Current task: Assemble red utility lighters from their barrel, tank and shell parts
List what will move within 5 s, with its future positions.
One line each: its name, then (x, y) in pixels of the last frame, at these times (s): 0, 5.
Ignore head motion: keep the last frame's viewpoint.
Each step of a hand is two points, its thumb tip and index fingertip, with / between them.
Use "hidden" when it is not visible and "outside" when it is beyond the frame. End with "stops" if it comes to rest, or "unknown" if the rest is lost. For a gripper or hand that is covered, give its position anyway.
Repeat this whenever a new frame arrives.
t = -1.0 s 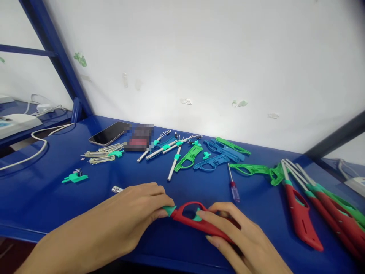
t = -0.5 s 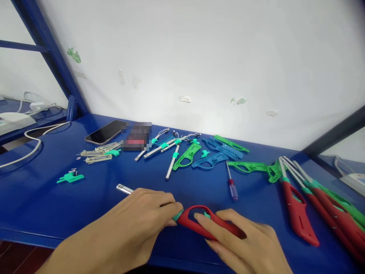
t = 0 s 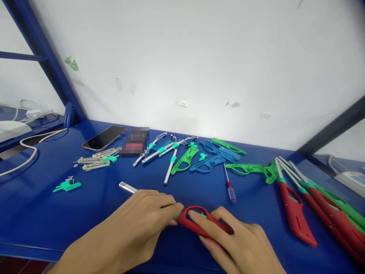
red utility lighter: (188, 217) (329, 201)
blue lighter shell half: (208, 164) (191, 182)
left hand: (162, 215)/(184, 220) (183, 205)/(191, 224)
right hand: (211, 235)/(191, 215) (202, 195)/(190, 195)

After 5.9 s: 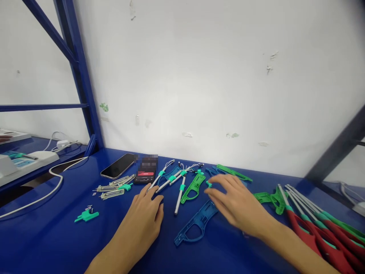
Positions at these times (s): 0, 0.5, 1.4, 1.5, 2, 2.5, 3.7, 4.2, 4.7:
metal barrel with teal collar and wires: (180, 176) (179, 177) (181, 151) (182, 146) (183, 139) (184, 138) (190, 130) (185, 138) (181, 154)
metal barrel with teal collar and wires: (181, 194) (181, 194) (181, 194) (181, 194) (177, 196) (177, 193) (175, 186) (174, 188) (176, 193)
left hand: (159, 201)/(165, 200) (159, 202)/(166, 199) (159, 203)/(166, 196) (160, 203)/(166, 196) (165, 206)/(169, 208) (161, 200)/(167, 202) (162, 196)/(166, 195) (162, 196)/(166, 196) (167, 199)/(168, 203)
right hand: (212, 194)/(204, 192) (186, 181)/(183, 173) (189, 160)/(187, 155) (190, 156)/(188, 153) (191, 152)/(191, 150) (193, 152)/(192, 149) (193, 148)/(196, 146) (191, 152)/(192, 151) (188, 162)/(185, 158)

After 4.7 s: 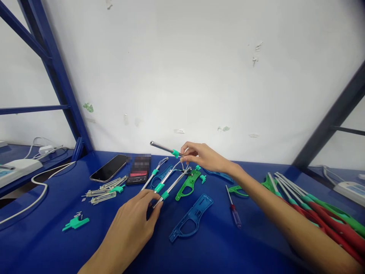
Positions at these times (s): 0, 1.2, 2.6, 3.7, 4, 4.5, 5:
blue lighter shell half: (192, 218) (192, 218) (192, 218) (188, 221) (190, 220) (185, 231) (186, 230)
metal barrel with teal collar and wires: (160, 186) (140, 167) (165, 192) (168, 212) (161, 223) (153, 236) (160, 227)
metal barrel with teal collar and wires: (172, 151) (178, 158) (164, 183) stops
left hand: (159, 199)/(162, 203) (135, 184)/(143, 174) (154, 199)/(156, 205) (168, 210)/(172, 212) (165, 221)/(164, 230) (155, 236)/(163, 227) (154, 226)/(169, 232)
right hand: (180, 159)/(177, 156) (186, 158)/(184, 153) (199, 173)/(195, 172) (192, 217)/(191, 203) (196, 232)/(193, 211) (190, 236)/(192, 225) (192, 244)/(190, 222)

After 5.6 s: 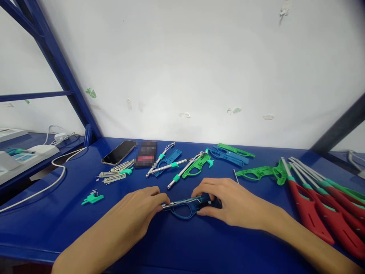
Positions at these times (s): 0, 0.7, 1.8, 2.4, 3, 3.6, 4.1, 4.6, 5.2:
metal barrel with teal collar and wires: (163, 206) (160, 209) (160, 209) (161, 206) (169, 208) (176, 210) (177, 208) (171, 202) (164, 201)
left hand: (156, 205)/(170, 210) (152, 207)/(163, 212) (154, 208)/(165, 211) (148, 214)/(169, 204) (168, 214)/(184, 201) (171, 216)/(188, 203) (174, 215)/(196, 203) (173, 204)/(192, 195) (169, 204)/(182, 198)
right hand: (198, 214)/(194, 203) (195, 208)/(199, 203) (196, 211)/(205, 211) (197, 213)/(198, 196) (194, 207)/(191, 207) (197, 206)/(191, 207) (196, 204)/(191, 207) (194, 204)/(199, 211) (192, 192)/(195, 203)

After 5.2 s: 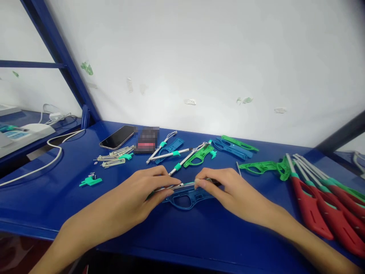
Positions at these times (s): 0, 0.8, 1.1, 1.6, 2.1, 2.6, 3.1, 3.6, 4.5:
metal barrel with teal collar and wires: (165, 188) (159, 199) (160, 199) (161, 198) (162, 197) (161, 196) (163, 196) (163, 197) (156, 177)
left hand: (170, 191)/(184, 186) (159, 197)/(163, 205) stops
right hand: (195, 181)/(197, 192) (189, 196)/(183, 193) (189, 198)/(184, 194) (200, 199)/(196, 191) (201, 199)/(202, 199) (201, 201)/(201, 201) (202, 200)/(201, 201) (202, 199)/(202, 200) (214, 179)/(208, 180)

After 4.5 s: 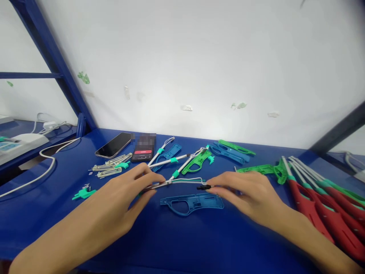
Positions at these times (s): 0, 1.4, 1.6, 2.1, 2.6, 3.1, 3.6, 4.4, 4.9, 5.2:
metal barrel with teal collar and wires: (153, 186) (163, 177) (166, 177) (169, 178) (166, 178) (164, 175) (160, 180) (156, 186) (153, 185) (154, 183)
left hand: (158, 191)/(165, 184) (151, 180)/(168, 171) (148, 179)/(166, 169) (144, 179)/(168, 170) (150, 177)/(169, 173) (149, 176)/(170, 169) (159, 182)/(170, 176) (158, 188)/(164, 188) (154, 186)/(160, 187) (156, 184)/(160, 184)
right hand: (212, 187)/(206, 187) (235, 178)/(236, 181) (238, 176)/(241, 181) (244, 175)/(248, 183) (242, 175)/(243, 182) (236, 177)/(239, 184) (230, 181)/(232, 186) (227, 181)/(221, 186) (226, 183)/(221, 187) (224, 184)/(220, 188)

